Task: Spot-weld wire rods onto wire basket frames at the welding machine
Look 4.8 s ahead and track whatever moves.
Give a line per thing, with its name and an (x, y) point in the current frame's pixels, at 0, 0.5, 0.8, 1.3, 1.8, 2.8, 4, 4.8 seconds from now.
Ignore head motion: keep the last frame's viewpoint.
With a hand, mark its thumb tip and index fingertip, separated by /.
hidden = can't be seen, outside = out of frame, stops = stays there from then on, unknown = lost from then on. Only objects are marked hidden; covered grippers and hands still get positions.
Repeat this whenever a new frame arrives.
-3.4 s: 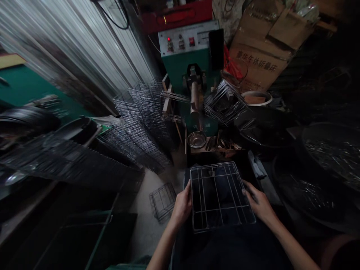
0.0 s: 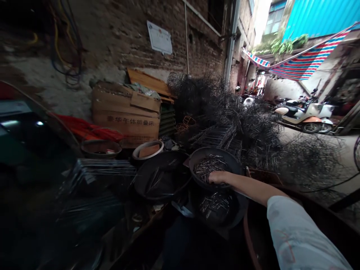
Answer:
bunch of short wire rods: hidden (218, 175) (178, 197) outside outside outside outside outside
right hand: (208, 183)/(209, 181) (214, 175)/(217, 176) (174, 203)/(180, 201) outside outside outside outside outside

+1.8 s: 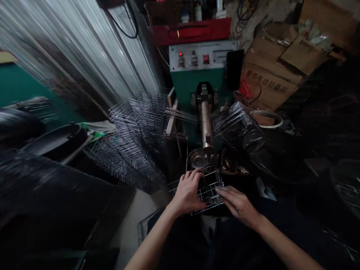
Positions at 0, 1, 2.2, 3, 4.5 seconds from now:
wire basket frame: (204, 192) (200, 186) (202, 181) (202, 173) (211, 184)
bunch of short wire rods: (222, 190) (217, 185) (218, 175) (218, 168) (229, 197)
left hand: (204, 203)/(204, 178) (198, 194)/(200, 169) (197, 180)/(200, 160) (197, 170)/(199, 150) (197, 198)/(189, 168)
right hand: (224, 199)/(215, 189) (215, 187)/(209, 182) (213, 174)/(210, 172) (214, 166)/(213, 168) (220, 199)/(214, 197)

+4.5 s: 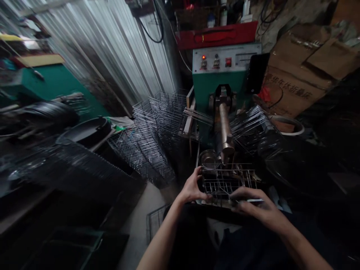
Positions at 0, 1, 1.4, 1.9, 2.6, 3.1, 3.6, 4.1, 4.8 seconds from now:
wire basket frame: (226, 185) (244, 179) (244, 178) (237, 172) (233, 169) (227, 168) (226, 172) (225, 177) (246, 187)
bunch of short wire rods: (247, 200) (233, 183) (232, 181) (231, 173) (232, 170) (232, 167) (252, 178) (254, 187) (235, 191)
left hand: (210, 198)/(203, 168) (231, 192)/(220, 163) (231, 190)/(220, 162) (228, 180)/(217, 156) (225, 175)/(215, 152) (223, 171)/(214, 147) (212, 187)/(200, 166) (210, 191)/(201, 172) (230, 200)/(221, 169)
right hand: (239, 201)/(231, 198) (236, 189)/(226, 185) (234, 186)/(225, 183) (230, 175)/(226, 173) (229, 169)/(230, 170) (229, 165)/(227, 167) (252, 176)/(251, 174) (252, 190)/(253, 188) (236, 199)/(226, 192)

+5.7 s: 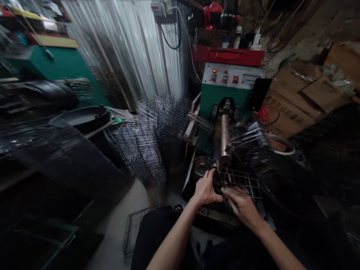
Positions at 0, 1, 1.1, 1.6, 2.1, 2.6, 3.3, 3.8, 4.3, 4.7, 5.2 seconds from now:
wire basket frame: (235, 187) (229, 182) (229, 183) (227, 178) (223, 178) (218, 180) (210, 192) (227, 194) (237, 193) stops
bunch of short wire rods: (226, 191) (227, 180) (226, 181) (227, 177) (227, 175) (242, 185) (242, 204) (224, 207) (226, 195) (226, 192) (227, 190)
left hand: (222, 199)/(215, 169) (219, 185)/(214, 162) (219, 186)/(214, 162) (218, 182)/(212, 158) (218, 179)/(211, 155) (203, 191)/(191, 167) (194, 202)/(188, 175) (212, 204)/(206, 173) (220, 201)/(215, 172) (221, 200)/(215, 170) (223, 198)/(215, 170)
right hand: (230, 196)/(220, 192) (225, 181)/(222, 180) (225, 181)/(223, 179) (224, 176)/(225, 176) (225, 173)/(225, 175) (240, 184)/(238, 183) (246, 201)/(236, 200) (222, 205)/(219, 207) (228, 201)/(219, 194) (229, 198)/(219, 192) (229, 194)/(221, 190)

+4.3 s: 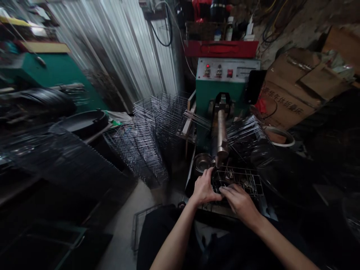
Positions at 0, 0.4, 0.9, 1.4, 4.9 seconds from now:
wire basket frame: (236, 187) (237, 184) (235, 186) (229, 175) (228, 188)
bunch of short wire rods: (225, 190) (225, 187) (226, 185) (224, 174) hidden
left hand: (220, 196)/(214, 168) (221, 195)/(214, 166) (223, 193)/(214, 166) (218, 181)/(211, 158) (216, 196)/(207, 171)
right hand: (227, 196)/(219, 190) (228, 192)/(218, 188) (228, 188)/(220, 185) (224, 176)/(221, 174) (300, 213)/(294, 213)

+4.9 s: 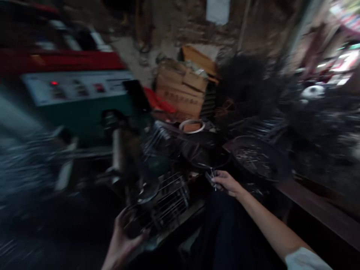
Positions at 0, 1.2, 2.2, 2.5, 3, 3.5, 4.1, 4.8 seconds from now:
wire basket frame: (163, 204) (149, 217) (139, 206) (138, 205) (135, 200) (132, 230) (143, 235) (146, 207)
bunch of thin wire rods: (213, 178) (157, 213) (150, 201) (148, 193) (148, 183) (156, 198) (147, 241) (150, 208)
left hand: (150, 227)/(130, 208) (138, 254)/(115, 230) (127, 231)/(107, 215) (125, 227)/(106, 211) (124, 224)/(105, 203) unknown
right hand: (210, 179)/(211, 179) (162, 218)/(152, 225) (147, 204)/(142, 210) (144, 197)/(140, 197) (146, 186)/(145, 186) (147, 205)/(158, 200) (146, 239)/(146, 244) (155, 209)/(144, 216)

